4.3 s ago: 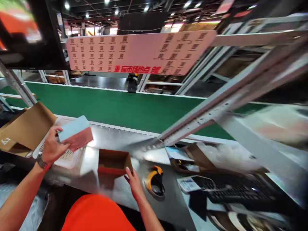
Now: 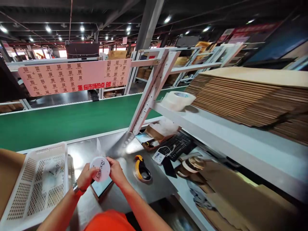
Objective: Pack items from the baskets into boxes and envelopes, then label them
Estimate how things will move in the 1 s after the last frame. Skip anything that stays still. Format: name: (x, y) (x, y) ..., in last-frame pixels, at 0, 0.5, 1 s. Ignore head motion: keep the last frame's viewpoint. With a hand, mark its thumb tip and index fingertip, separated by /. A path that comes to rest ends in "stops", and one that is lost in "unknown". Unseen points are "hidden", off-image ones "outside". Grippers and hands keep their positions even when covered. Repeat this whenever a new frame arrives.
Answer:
round white and blue jar in clear wrap: (100, 168) (107, 170) (117, 169)
left hand: (100, 166)/(105, 168) (105, 174)/(107, 169) unknown
right hand: (99, 164)/(103, 167) (110, 170)/(110, 172) (120, 166)/(119, 161)

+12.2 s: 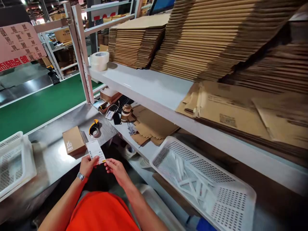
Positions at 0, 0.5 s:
white shipping label: (96, 152) (106, 161)
left hand: (100, 155)/(99, 159) (108, 166)/(104, 159)
right hand: (105, 161)/(104, 162) (112, 167)/(110, 170)

